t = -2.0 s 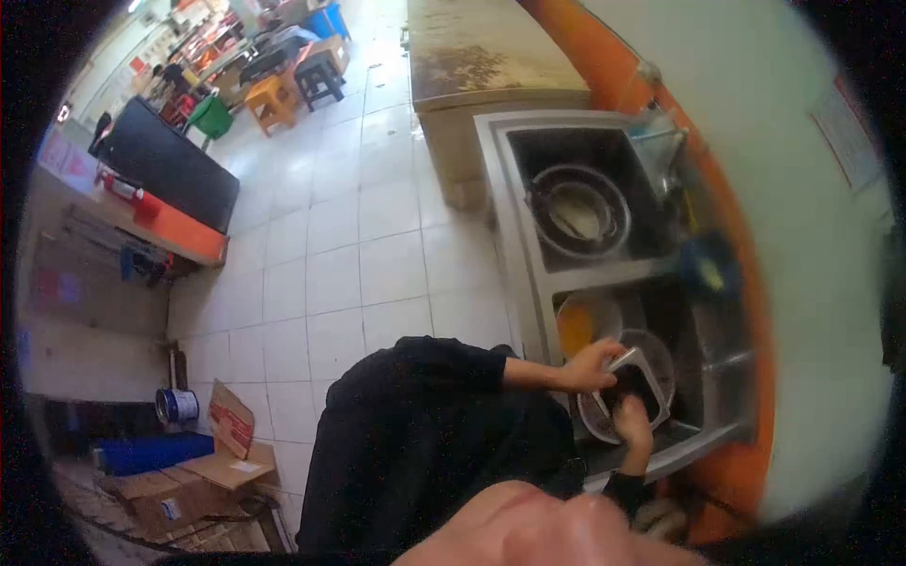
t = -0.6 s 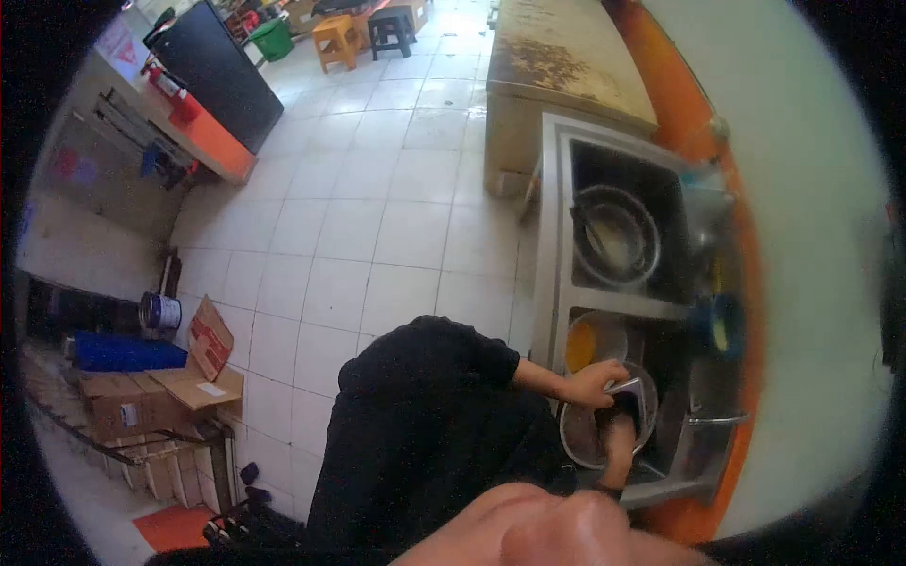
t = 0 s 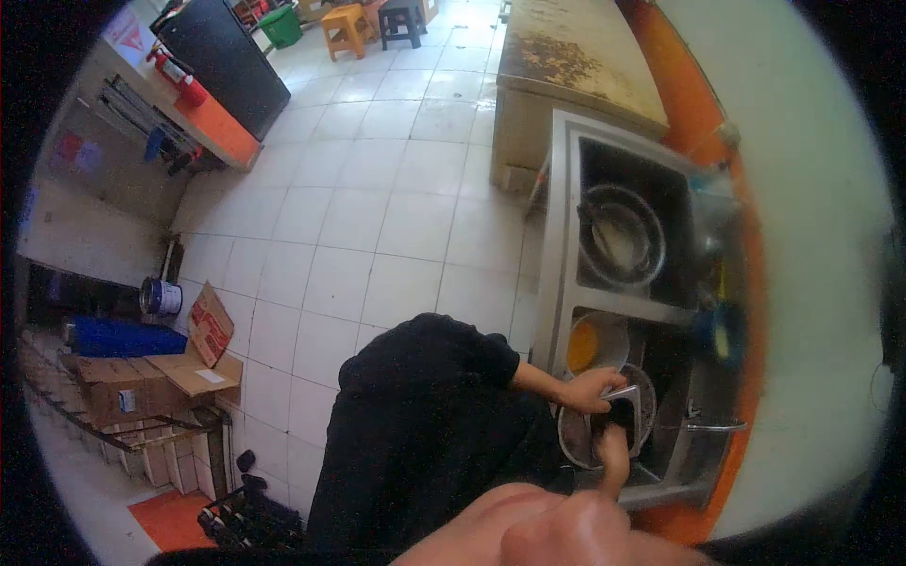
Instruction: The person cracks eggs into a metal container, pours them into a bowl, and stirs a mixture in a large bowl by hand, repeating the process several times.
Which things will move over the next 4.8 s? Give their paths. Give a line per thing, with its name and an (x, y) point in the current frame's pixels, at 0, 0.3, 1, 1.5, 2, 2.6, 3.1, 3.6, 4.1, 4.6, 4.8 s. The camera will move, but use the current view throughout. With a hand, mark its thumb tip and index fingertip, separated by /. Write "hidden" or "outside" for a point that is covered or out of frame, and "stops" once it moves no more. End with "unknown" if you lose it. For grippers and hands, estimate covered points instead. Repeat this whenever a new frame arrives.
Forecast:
rectangular metal container: (614, 417) (618, 417) (628, 409) (624, 386) (637, 343) (627, 340) (635, 360) (632, 411) (634, 430) (626, 442) (623, 446)
brown egg: hidden hidden hidden hidden hidden hidden (587, 433) (632, 483) (657, 481) (654, 466) (655, 472)
left hand: (604, 405)/(620, 393) (608, 404)/(622, 389) (610, 393)/(620, 372) (605, 364)/(616, 354) (619, 339)/(614, 339) (613, 328)/(621, 319) (618, 346)/(627, 332) (621, 385)/(633, 373) (624, 404)/(637, 396) (616, 421)/(627, 412) (615, 424)/(626, 415)
right hand: (597, 433)/(602, 431) (600, 437)/(602, 433) (610, 447)/(632, 417) (593, 552)/(608, 555) (552, 548)/(546, 551) (563, 412)/(567, 411) (590, 429)/(586, 431) (638, 480)/(639, 475) (651, 470)/(667, 474) (644, 458)/(661, 460) (648, 462)/(662, 465)

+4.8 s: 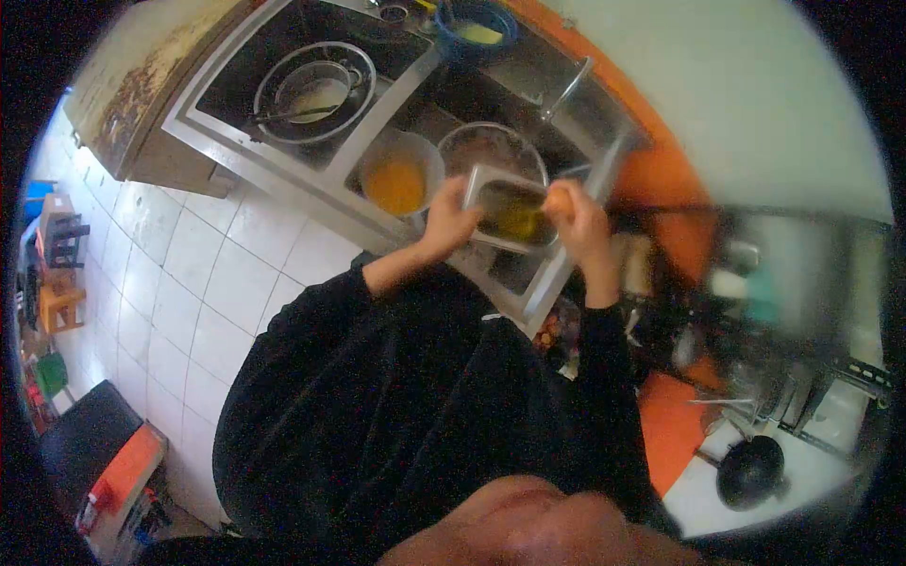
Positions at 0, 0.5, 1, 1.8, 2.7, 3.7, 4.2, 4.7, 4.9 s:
rectangular metal container: (511, 211) (517, 217) (517, 217) (397, 153) (401, 161) (507, 206) (495, 212) stops
brown egg: (559, 202) (582, 218) (629, 256) hidden hidden hidden hidden hidden hidden
brown egg: hidden hidden hidden hidden hidden (553, 209) (524, 212) (543, 210) (535, 218)
left hand: (479, 210)/(477, 191) (480, 214)/(482, 194) (476, 212)/(477, 192) (381, 180)/(384, 183) (373, 180)/(362, 160) (477, 202)/(478, 185) (468, 213)/(468, 194) stops
right hand: (541, 207)/(558, 188) (591, 212)/(580, 198) (630, 264)/(635, 241) (569, 231)/(567, 236) (468, 212)/(470, 212) (537, 212)/(556, 196) (502, 218)/(524, 194) (523, 212)/(542, 194) (518, 222)/(536, 201)

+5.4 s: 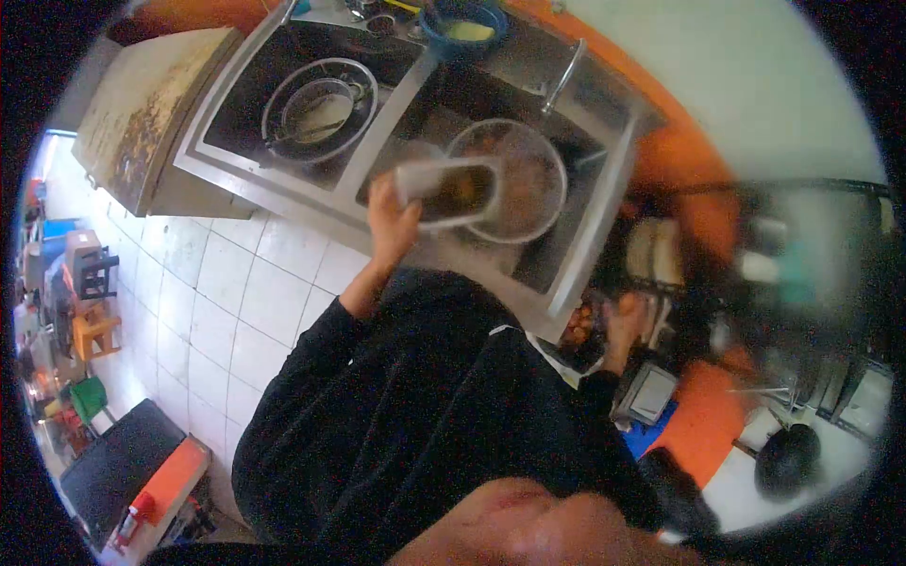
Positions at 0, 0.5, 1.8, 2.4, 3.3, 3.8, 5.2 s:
rectangular metal container: (449, 191) (398, 162) (499, 205) (515, 231) (523, 230) (511, 219) (393, 190)
brown egg: hidden hidden (564, 216) (536, 222) (555, 209) (612, 230) hidden
left hand: (415, 203)/(407, 182) (389, 194)/(390, 194) (464, 206)/(463, 185) (485, 230)/(484, 209) (488, 226)/(492, 205) (471, 214)/(471, 195) (369, 210)/(357, 193)
right hand: (615, 300)/(639, 296) (546, 210)/(551, 209) (551, 211)/(565, 198) (521, 229)/(534, 210) (547, 209)/(556, 193) (622, 217)/(626, 203) (501, 207)/(509, 196)

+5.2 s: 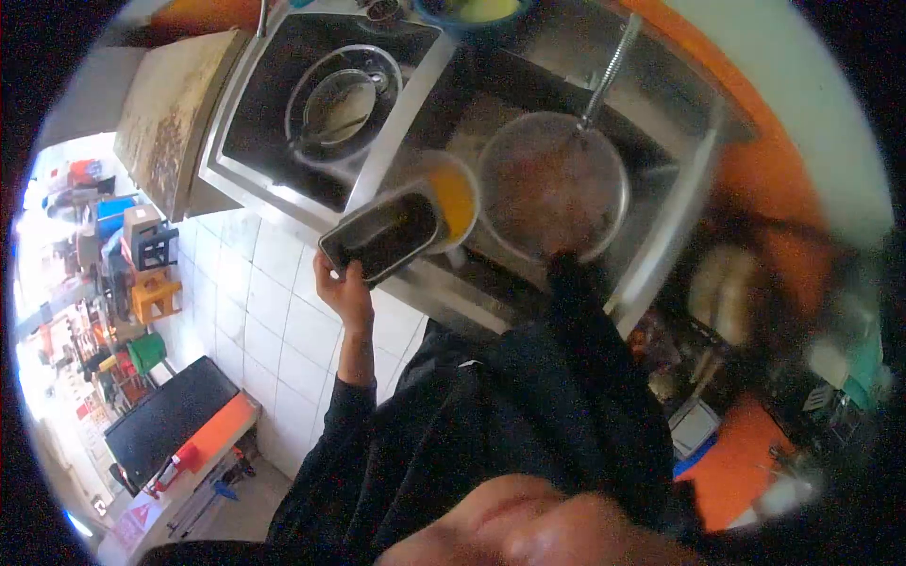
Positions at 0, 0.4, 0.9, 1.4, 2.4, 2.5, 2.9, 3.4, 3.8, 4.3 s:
rectangular metal container: (384, 235) (428, 217) (505, 255) (501, 275) (428, 244) (400, 237) (368, 217) (353, 199) (379, 216) (402, 224)
brown egg: hidden (571, 234) (581, 295) (508, 303) hidden hidden hidden hidden hidden hidden
left hand: (355, 262)/(340, 242) (383, 241)/(374, 217) (458, 253)/(457, 229) (465, 275)/(464, 253) (385, 253)/(374, 226) (359, 249)/(344, 219) (329, 234)/(311, 208) (338, 237)/(334, 257) (345, 244)/(340, 249) (366, 240)/(356, 226)
right hand: (548, 218)/(559, 205) (572, 225)/(563, 222) (563, 286)/(590, 269) (482, 313)/(506, 283) (683, 366)/(691, 354) (668, 372)/(680, 368) (656, 332)/(664, 329) (566, 229)/(570, 209) (553, 230)/(555, 215) (564, 222)/(561, 218)

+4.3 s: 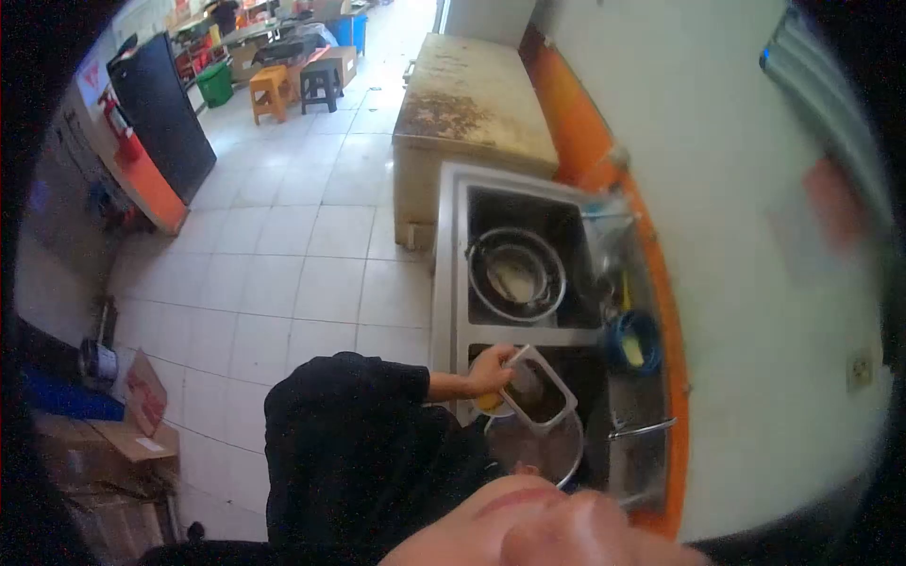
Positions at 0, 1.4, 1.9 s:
rectangular metal container: (535, 388) (527, 418) (532, 435)
left hand: (512, 370)/(516, 359) (507, 404)/(507, 396) (514, 417)/(519, 407)
right hand: (535, 464)/(532, 461) (583, 451)/(582, 462) (573, 482)/(585, 482)

